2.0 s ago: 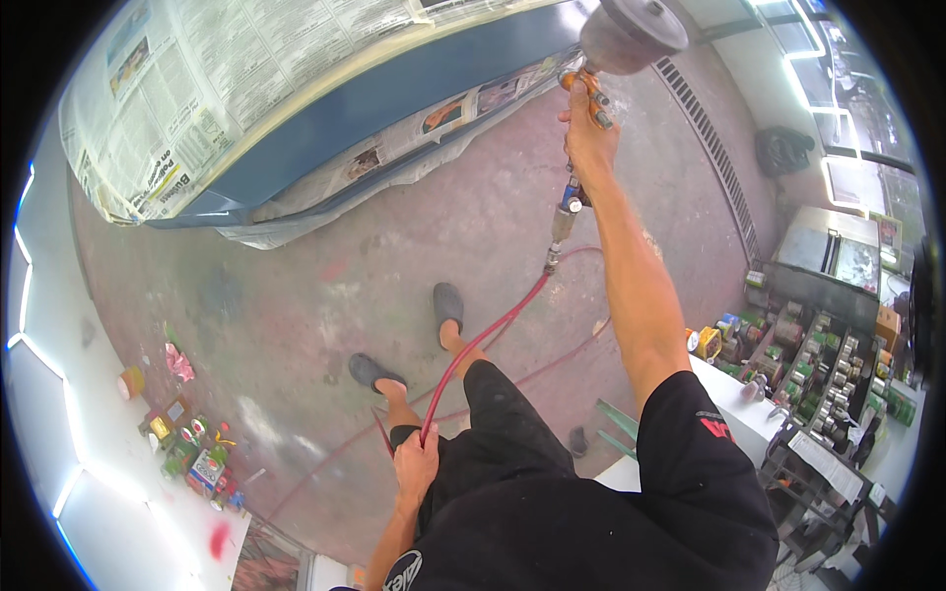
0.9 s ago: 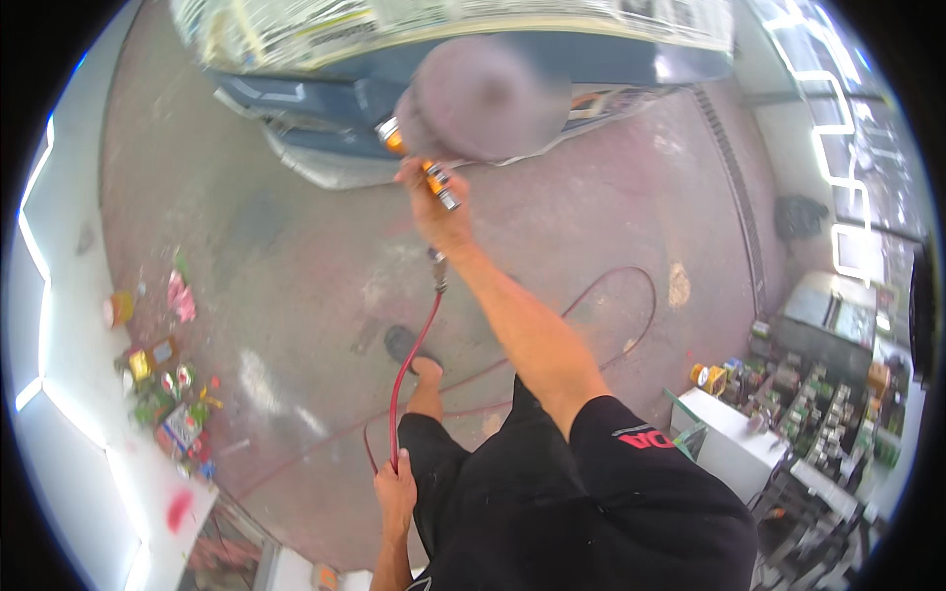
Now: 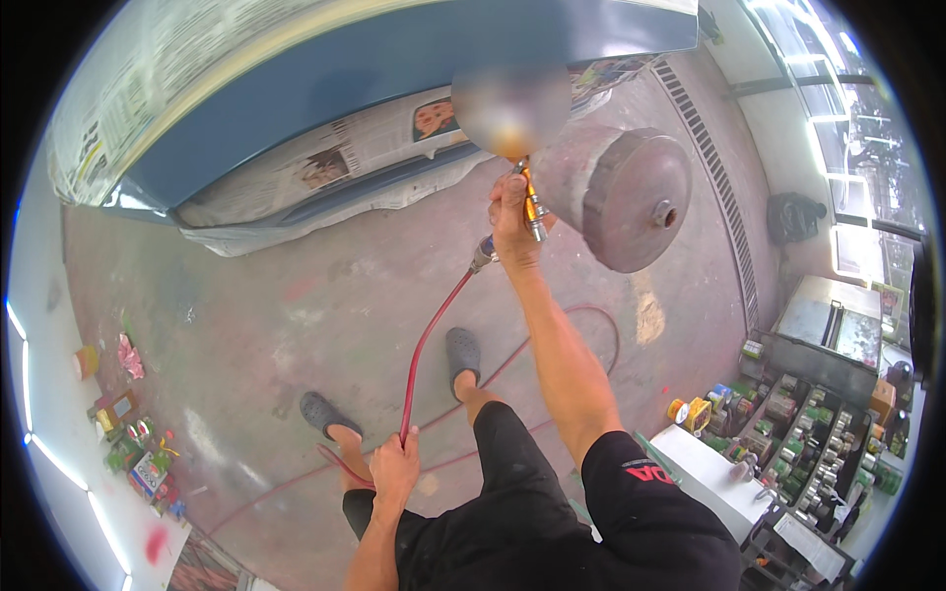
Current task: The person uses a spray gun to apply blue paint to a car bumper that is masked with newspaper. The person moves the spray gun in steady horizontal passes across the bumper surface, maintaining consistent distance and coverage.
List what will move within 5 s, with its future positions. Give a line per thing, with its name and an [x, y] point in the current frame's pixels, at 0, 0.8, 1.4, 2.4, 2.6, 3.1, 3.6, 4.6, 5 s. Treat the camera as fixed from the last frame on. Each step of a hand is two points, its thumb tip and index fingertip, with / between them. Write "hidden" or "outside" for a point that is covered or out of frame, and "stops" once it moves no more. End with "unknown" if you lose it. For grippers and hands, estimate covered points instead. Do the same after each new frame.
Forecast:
orange spray gun with gray cup: [569, 185] [429, 222] [257, 283] [124, 211] [197, 269] [222, 286] [124, 258] [621, 105] [666, 4]
red air hose: [409, 392] [421, 380] [422, 396] [342, 486] [343, 477] [330, 438] [304, 426] [395, 481] [499, 455]
left hand: [413, 429]/[404, 451] [430, 406]/[429, 427] [429, 421]/[433, 435] [363, 532]/[373, 540] [366, 517]/[378, 525] [348, 472]/[364, 482] [324, 464]/[343, 474] [376, 521]/[373, 528] [481, 497]/[471, 509]
right hand: [507, 178]/[496, 196] [391, 223]/[399, 222] [278, 289]/[260, 273] [126, 274]/[160, 251] [209, 308]/[212, 281] [226, 302]/[225, 270] [146, 274]/[148, 251] [576, 152]/[534, 181] [678, 1]/[641, 51]

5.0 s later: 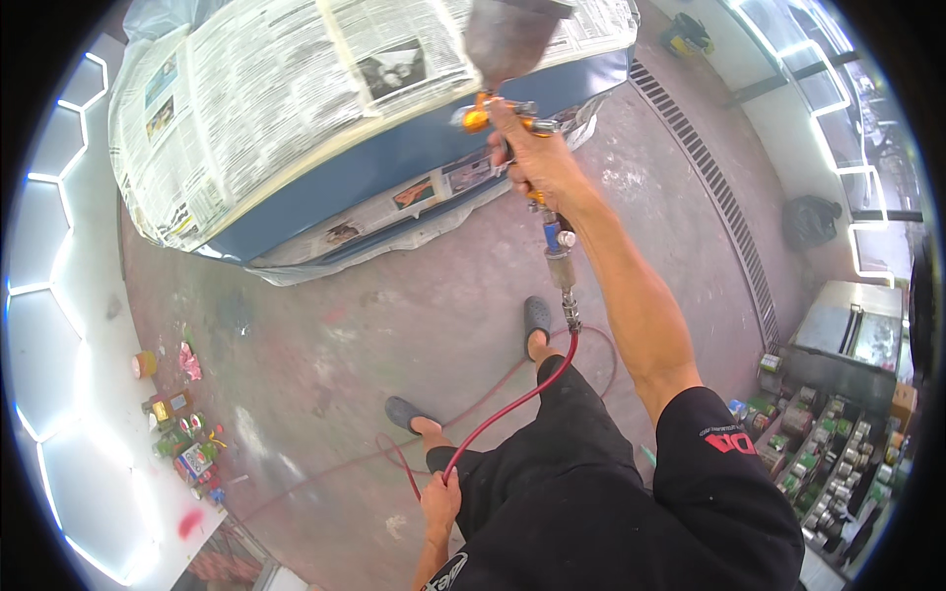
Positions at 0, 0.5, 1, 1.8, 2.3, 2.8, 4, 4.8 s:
orange spray gun with gray cup: [495, 100] [590, 58] [652, 45] [670, 44] [557, 59] [620, 83] [621, 83] [542, 128]
red air hose: [470, 439] [565, 391] [606, 343] [611, 323] [565, 388] [608, 354] [623, 370] [601, 393]
left hand: [452, 469]/[447, 481] [547, 427]/[538, 445] [591, 374]/[578, 395] [598, 355]/[584, 374] [545, 426]/[535, 441] [595, 389]/[585, 405] [627, 406]/[624, 423] [609, 436]/[607, 451]
right hand: [492, 101]/[492, 140] [589, 56]/[589, 92] [651, 43]/[652, 69] [667, 43]/[664, 67] [555, 64]/[549, 95] [624, 94]/[618, 118] [621, 94]/[618, 117] [547, 139]/[533, 156]

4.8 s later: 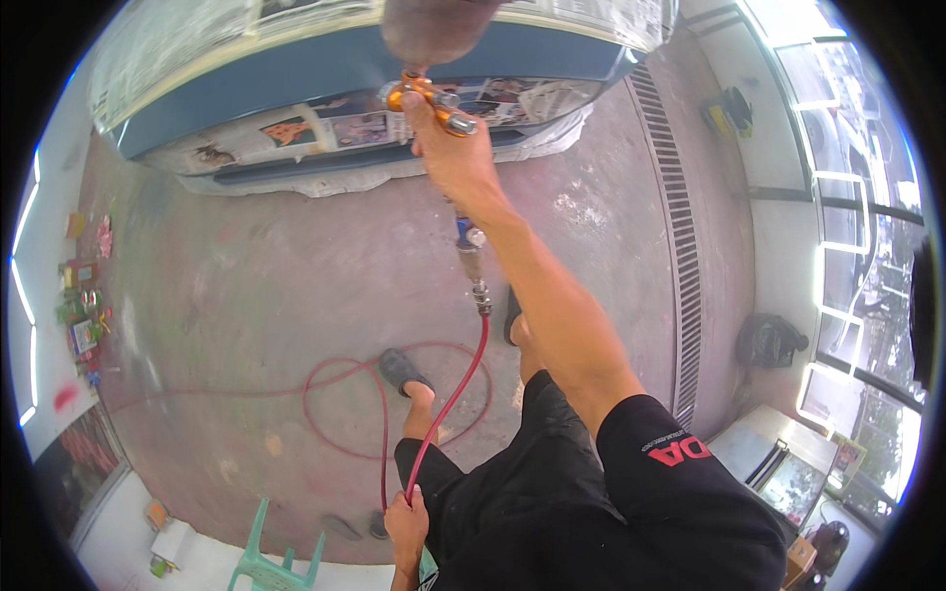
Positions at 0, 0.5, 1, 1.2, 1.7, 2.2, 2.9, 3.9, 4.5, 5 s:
orange spray gun with gray cup: [420, 81] [657, 102] [672, 132] [646, 131] [637, 112] [649, 106] [612, 149] [341, 193] [608, 87] [625, 61]
red air hose: [429, 436] [502, 396] [494, 343] [491, 342] [499, 331] [489, 329] [475, 335] [406, 344] [483, 387] [464, 408]
left hand: [415, 487]/[411, 501] [486, 438]/[472, 456] [503, 392]/[487, 413] [504, 386]/[488, 409] [514, 374]/[498, 398] [506, 371]/[488, 395] [485, 372]/[472, 390] [416, 381]/[414, 399] [462, 433]/[449, 448] [447, 457]/[441, 472]
right hand: [408, 93]/[404, 119] [653, 110]/[634, 132] [671, 139]/[645, 130] [642, 139]/[623, 145] [643, 123]/[616, 128] [655, 116]/[625, 116] [593, 151]/[578, 149] [328, 192]/[331, 170] [589, 106]/[582, 130] [614, 75]/[600, 100]

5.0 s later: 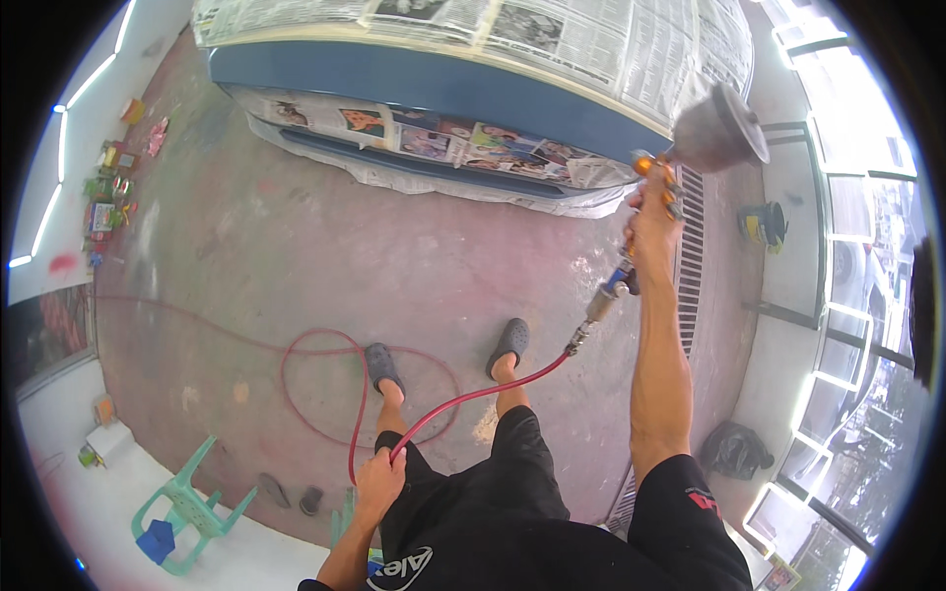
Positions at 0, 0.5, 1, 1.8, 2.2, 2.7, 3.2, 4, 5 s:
orange spray gun with gray cup: [668, 160] [420, 123] [625, 246] [647, 222] [676, 234] [698, 212] [678, 208] [679, 195] [706, 185]
red air hose: [432, 414] [375, 422] [386, 396] [421, 391] [471, 428] [543, 414] [595, 407] [533, 320] [559, 342]
left hand: [401, 451]/[391, 463] [356, 476]/[351, 486] [364, 439]/[350, 448] [425, 446]/[411, 458] [468, 474]/[456, 489] [541, 453]/[529, 466] [603, 437]/[597, 453] [531, 344]/[523, 353] [530, 355]/[525, 362]
right hand: [654, 169]/[637, 187] [404, 146]/[396, 156] [607, 254]/[586, 243] [646, 221]/[620, 224] [674, 241]/[650, 237] [702, 219]/[678, 217] [688, 215]/[663, 221] [673, 207]/[653, 197] [713, 189]/[692, 188]

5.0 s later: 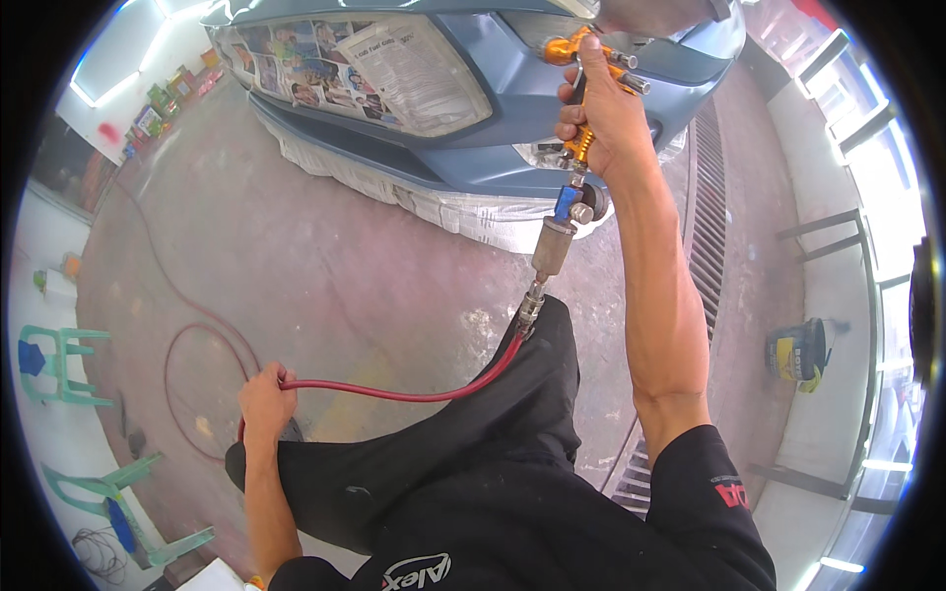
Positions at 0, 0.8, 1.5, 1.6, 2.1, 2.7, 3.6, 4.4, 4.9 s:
orange spray gun with gray cup: [588, 44] [551, 49] [501, 60] [481, 64] [557, 143] [614, 73] [740, 95] [610, 63] [711, 116]
red air hose: [355, 389] [354, 387] [332, 380] [329, 378] [329, 380] [341, 381] [457, 379] [439, 397] [479, 388]
left hand: [288, 373]/[279, 379] [287, 372]/[278, 378] [274, 380]/[265, 385] [273, 385]/[264, 388] [270, 391]/[262, 391] [278, 375]/[268, 381] [394, 369]/[382, 373] [376, 373]/[366, 377] [421, 380]/[410, 382]
right hand: [594, 36]/[573, 73] [553, 46]/[533, 87] [486, 71]/[470, 101] [468, 77]/[452, 105] [529, 152]/[515, 161] [609, 62]/[581, 93] [734, 84]/[722, 108] [601, 60]/[595, 99] [704, 122]/[693, 147]

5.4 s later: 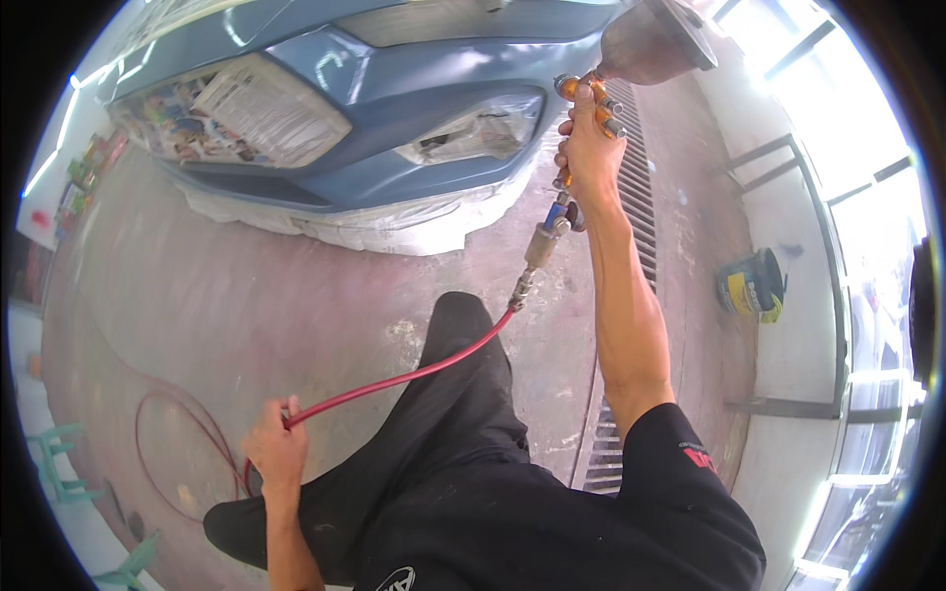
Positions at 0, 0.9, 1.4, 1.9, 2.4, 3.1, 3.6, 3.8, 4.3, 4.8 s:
orange spray gun with gray cup: [596, 86] [520, 119] [607, 139] [548, 148] [546, 88] [544, 143] [523, 150] [462, 157] [475, 151] [572, 139]
red air hose: [355, 393] [340, 396] [347, 363] [315, 379] [344, 402] [331, 362] [346, 358] [344, 372] [359, 378] [372, 362]
left hand: [292, 404]/[284, 411] [294, 411]/[284, 417] [304, 402]/[296, 400] [274, 417]/[267, 416] [289, 415]/[281, 416] [295, 403]/[287, 405] [325, 390]/[314, 395] [326, 400]/[314, 404] [338, 406]/[326, 410] [349, 403]/[336, 405]
right hand: [585, 86]/[568, 103] [500, 136]/[491, 137] [596, 144]/[572, 149] [525, 160]/[499, 175] [541, 101]/[522, 130] [520, 155]/[504, 166] [498, 159]/[478, 175] [440, 177]/[429, 190] [457, 170]/[444, 175] [557, 148]/[535, 159]

